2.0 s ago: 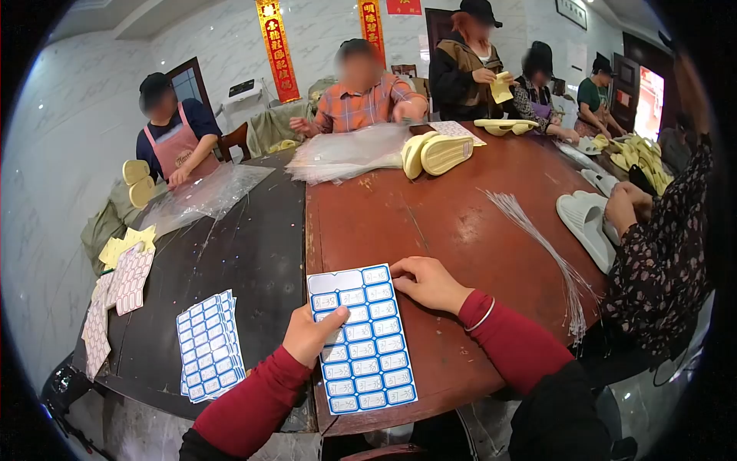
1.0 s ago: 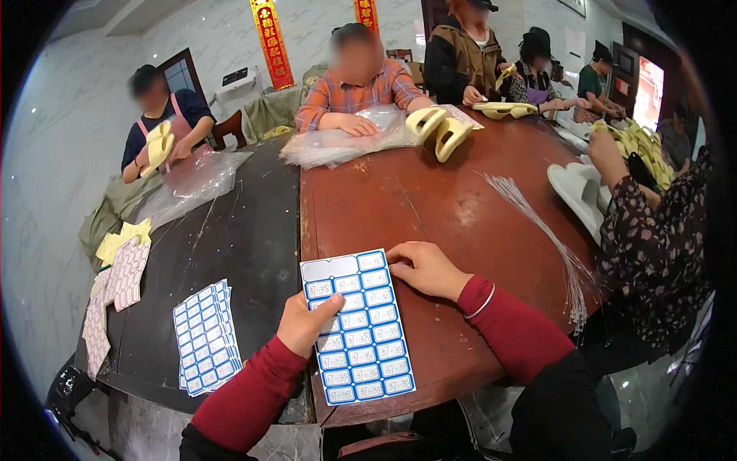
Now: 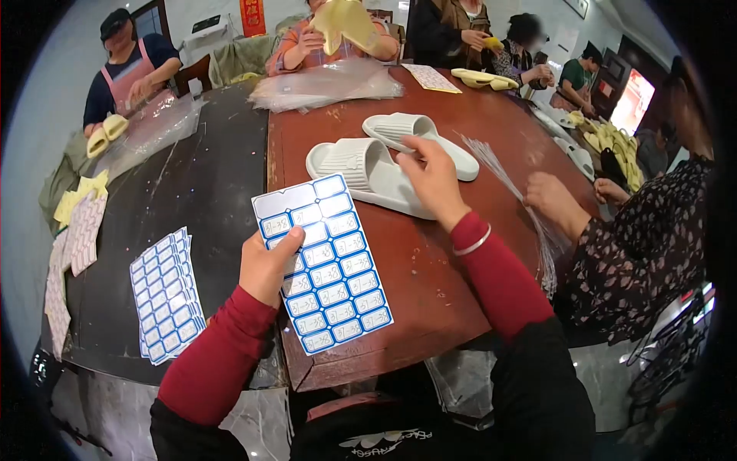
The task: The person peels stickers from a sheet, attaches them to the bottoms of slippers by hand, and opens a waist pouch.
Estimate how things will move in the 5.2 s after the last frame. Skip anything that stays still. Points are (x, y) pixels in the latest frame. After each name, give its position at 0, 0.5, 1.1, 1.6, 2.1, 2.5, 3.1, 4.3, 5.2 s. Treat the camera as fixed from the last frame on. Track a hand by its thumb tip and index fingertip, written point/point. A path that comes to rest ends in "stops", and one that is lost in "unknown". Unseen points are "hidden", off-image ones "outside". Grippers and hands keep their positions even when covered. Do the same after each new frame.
blue-and-white sticker sheet: (324, 263) (319, 264) (332, 327) (327, 313) (320, 278) (320, 269) (324, 280) (337, 305) (310, 298)
white slipper: (368, 179) (360, 177) (290, 161) (266, 209) (279, 209) stops
white slipper: (420, 141) (387, 144) (386, 125) (360, 184) (406, 200) (388, 209) (337, 183) stops
small blue-bordered size sticker: hidden hidden hidden hidden hidden hidden (284, 240) (306, 257) (397, 256)
small blue-bordered size sticker: hidden hidden hidden hidden hidden hidden (321, 232) hidden (296, 240)
left hand: (299, 230)/(301, 222) (295, 230)/(299, 221) (303, 309)/(344, 277) (296, 265)/(330, 247) (291, 242)/(315, 227) (289, 233)/(307, 219) (304, 251)/(319, 230) (271, 223)/(296, 257) (251, 222)/(270, 235)
right hand: (403, 157)/(404, 144) (372, 161)/(383, 151) (352, 120)/(325, 130) (347, 225)/(325, 231) (422, 177)/(410, 179) (406, 201)/(401, 171) (362, 233)/(345, 213) (323, 245)/(318, 245) (407, 247)/(407, 249)

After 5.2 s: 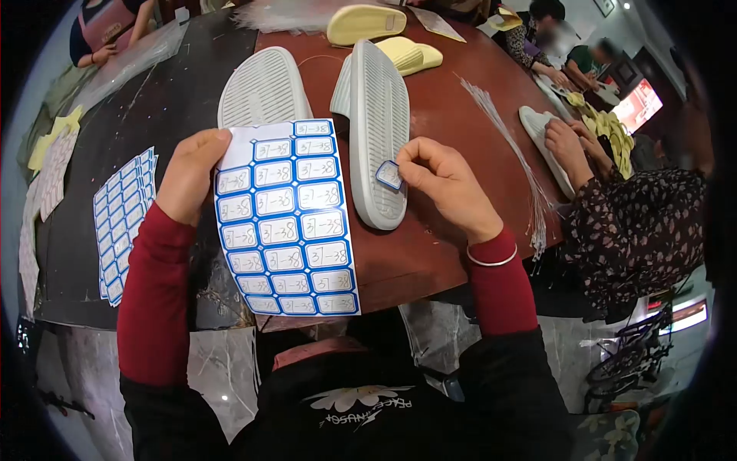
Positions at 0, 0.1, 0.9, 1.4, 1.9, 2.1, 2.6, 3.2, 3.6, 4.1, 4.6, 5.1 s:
blue-and-white sticker sheet: (283, 219) (286, 221) (290, 220) (271, 208) (275, 205) (278, 203) (282, 205) (277, 226) (278, 229) (218, 202) (133, 215) (154, 212)
white slipper: (378, 133) (378, 133) (361, 125) (364, 129) (340, 118) (341, 110) (302, 79) stops
small blue-bordered size sticker: (389, 175) (387, 173) (356, 175) (365, 165) stops
small blue-bordered size sticker: (273, 150) (278, 154) (282, 157) (265, 142) (269, 138) (272, 134) (285, 144) (279, 163) (281, 170) (288, 140) (267, 214) hidden
left hand: (223, 127)/(243, 143) (230, 131)/(248, 148) (232, 136)/(248, 154) (212, 122)/(237, 133) (211, 127)/(242, 128) (212, 120)/(244, 123) (251, 147)/(261, 125) (254, 155)/(265, 130) (255, 150)/(269, 136) (167, 128)/(185, 115) (127, 137)/(172, 115) (144, 134)/(179, 123)
right hand: (401, 167)/(400, 169) (397, 167)/(397, 168) (371, 187)/(366, 160) (397, 168)/(392, 131) (341, 179)/(332, 151) (350, 171)/(339, 137) (328, 149)/(336, 92) (298, 160)/(289, 146) (300, 162)/(295, 156) (317, 127)/(314, 127) (274, 201)/(272, 194) (272, 270)/(246, 219)

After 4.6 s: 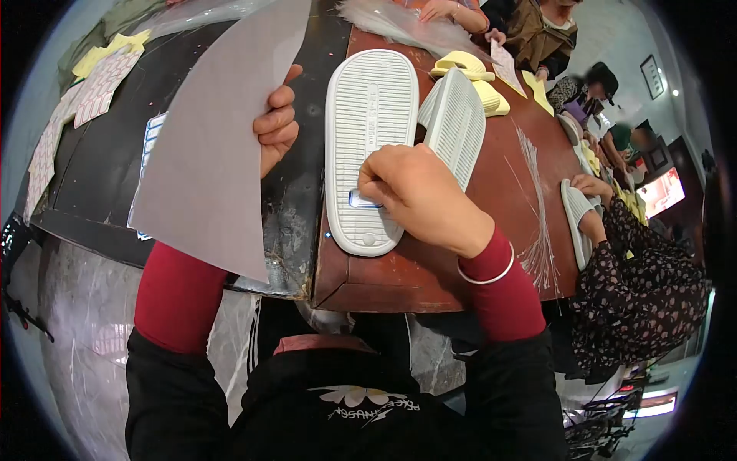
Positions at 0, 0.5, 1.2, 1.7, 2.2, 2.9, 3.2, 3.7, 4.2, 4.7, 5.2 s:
blue-and-white sticker sheet: (219, 150) (252, 154) (333, 198) (331, 112) (352, 148) (396, 253) (342, 232) (367, 193) (356, 164) (357, 169) (366, 181)
white slipper: (368, 144) (368, 144) (365, 85) (332, 7) (329, 38) (329, 38) (329, 38) (329, 38) (304, 12) outside outside
white slipper: (454, 133) (454, 133) (471, 123) (400, 19) (405, 15) (405, 15) (405, 15) (405, 15) (371, 1) outside outside
yellow slipper: (462, 66) (462, 66) (462, 66) (462, 66) (461, 69) (407, 78) (389, 108) (370, 76) (328, 46) (299, 30) (326, 31)
yellow slipper: (488, 99) (488, 99) (488, 99) (488, 99) (483, 99) (501, 129) (447, 167) (430, 129) (374, 49) (346, 30) (352, 32)
small blue-bordered size sticker: (442, 184) (442, 184) (416, 169) hidden hidden hidden hidden hidden hidden hidden hidden
small blue-bordered size sticker: (364, 198) hidden hidden hidden (325, 53) (325, 53) (325, 53) (325, 53) hidden hidden hidden
left hand: (248, 69)/(300, 70) (275, 74)/(310, 81) (329, 119)/(333, 122) (269, 71)/(281, 67) (312, 86)/(323, 88) (392, 170)/(402, 165) (360, 140)/(366, 145) (346, 118)/(353, 121) (314, 99)/(323, 101) (318, 103)/(327, 105) (327, 109)/(335, 110)
right hand: (376, 189)/(376, 181) (353, 251)/(349, 196) (438, 178)/(465, 141) (409, 57)/(435, 29) (461, 88)/(478, 68) (525, 96)/(507, 88) (473, 104)/(461, 118) (488, 157)/(467, 157) (373, 81)/(361, 86) (370, 55)/(365, 64) (415, 143)/(396, 153)

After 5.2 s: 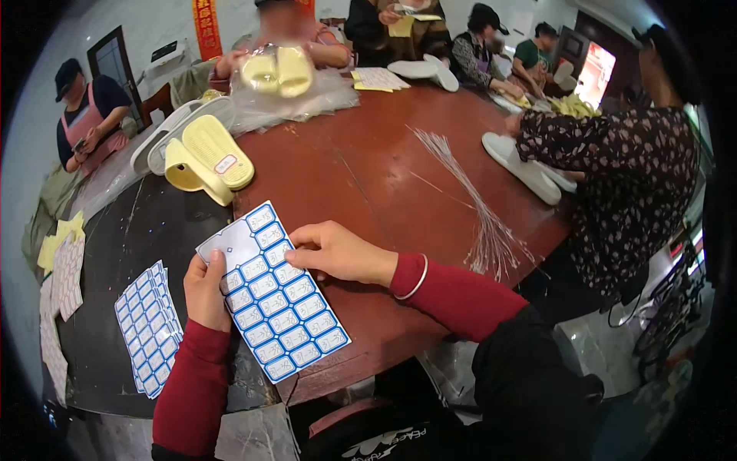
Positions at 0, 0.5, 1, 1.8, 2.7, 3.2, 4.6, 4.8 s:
blue-and-white sticker sheet: (274, 293) (288, 269) (282, 266) (284, 273) (281, 280) (264, 283) (242, 280) (230, 277)
left hand: (216, 251)/(226, 244) (250, 259)/(260, 249) (267, 261)/(274, 249) (259, 259)/(275, 255) (254, 256)/(262, 250) (244, 255)/(248, 248) (225, 257)/(226, 248) (222, 259)/(224, 253)
right hand: (287, 244)/(283, 257) (307, 233)/(300, 234) (311, 223)/(300, 232) (311, 218)/(303, 240) (313, 225)/(309, 242) (318, 217)/(309, 232) (353, 183)/(343, 189) (350, 187)/(343, 194)

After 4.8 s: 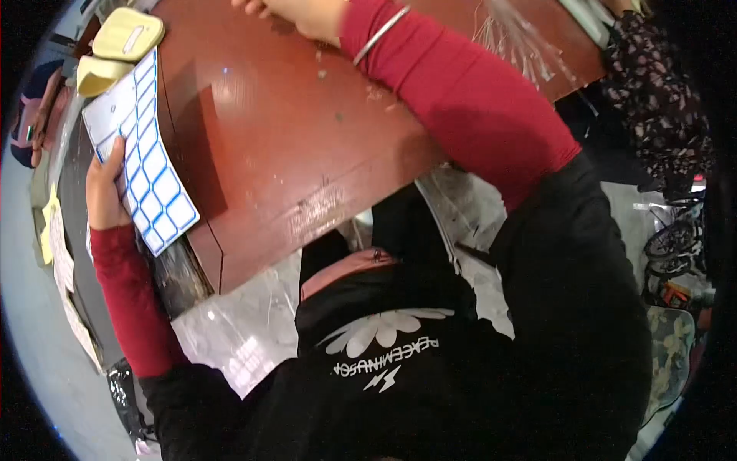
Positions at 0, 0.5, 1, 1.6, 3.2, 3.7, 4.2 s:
pale gray slipper: hidden hidden hidden hidden hidden (194, 26) (247, 19)
right hand: outside outside (216, 3)/(216, 18) (214, 15)/(217, 25) unknown

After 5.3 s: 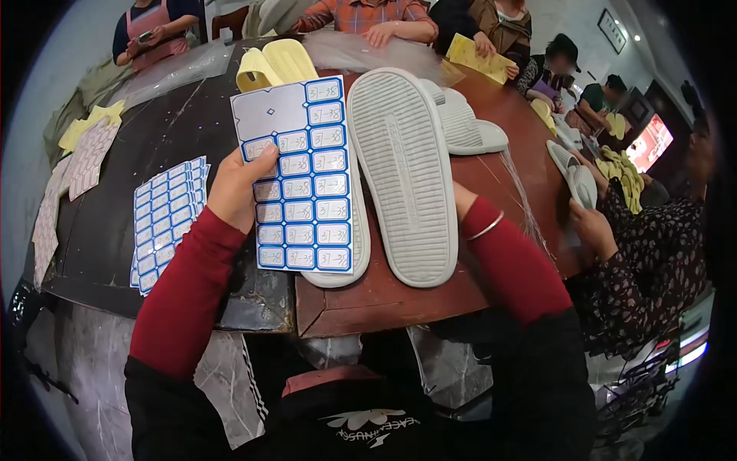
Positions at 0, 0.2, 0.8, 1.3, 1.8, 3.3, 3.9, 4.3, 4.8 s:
blue-and-white sticker sheet: (298, 179) (302, 183) (305, 189) (333, 202) (324, 235) (318, 229) (323, 245) (325, 252) (319, 259)
pale gray slipper: (355, 219) (359, 194) (375, 216) stops
pale gray slipper: (403, 175) (428, 190) (417, 181) (416, 184) stops
small blue-bordered size sticker: hidden (263, 151) (265, 158) (302, 172) (298, 191) (432, 171) (430, 234) (423, 237) hidden
left hand: (272, 144)/(282, 136) (280, 148)/(289, 144) (283, 157)/(293, 154) (314, 179)/(325, 173) (279, 154)/(321, 174) (279, 161)/(299, 165) (290, 173)/(307, 180) (290, 179)/(309, 182) (282, 177)/(311, 173)
right hand: (393, 170)/(374, 170) (431, 182)/(424, 179) (438, 193)/(442, 165) (366, 187)/(350, 164) (317, 186)/(309, 171) (443, 160)/(440, 158) (438, 233)/(437, 223) (435, 248)/(427, 234) (340, 219)/(330, 201)

